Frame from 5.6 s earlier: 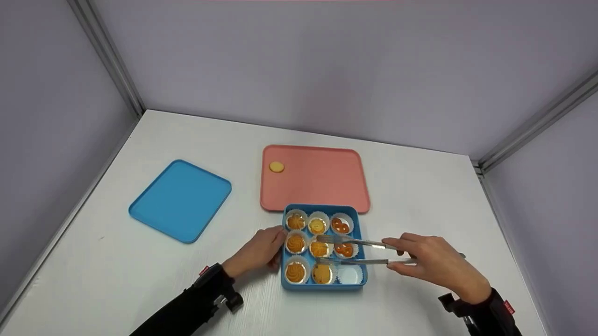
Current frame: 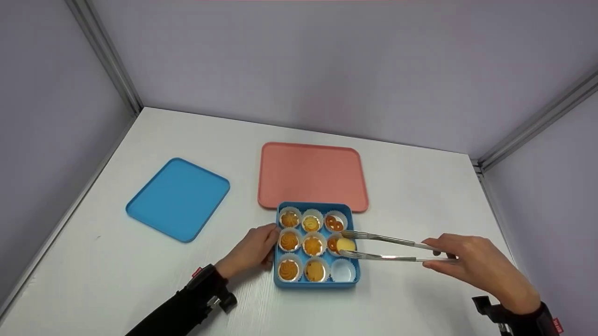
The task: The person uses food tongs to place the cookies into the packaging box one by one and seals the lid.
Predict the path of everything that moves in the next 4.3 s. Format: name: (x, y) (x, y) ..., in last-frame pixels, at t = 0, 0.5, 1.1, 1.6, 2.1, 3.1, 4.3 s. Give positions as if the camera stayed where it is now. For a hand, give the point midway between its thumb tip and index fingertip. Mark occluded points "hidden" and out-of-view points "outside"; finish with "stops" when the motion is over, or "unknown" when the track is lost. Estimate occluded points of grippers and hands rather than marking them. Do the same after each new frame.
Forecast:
metal food tongs: (404, 250) (403, 259) (398, 265) (392, 263) (389, 263) (388, 218) (408, 211)
pale yellow round cookie: (346, 245) (345, 258) (344, 268) (342, 269) stops
right hand: (424, 257) (422, 265) (419, 271) (414, 268) (409, 266) (404, 233) (418, 224)

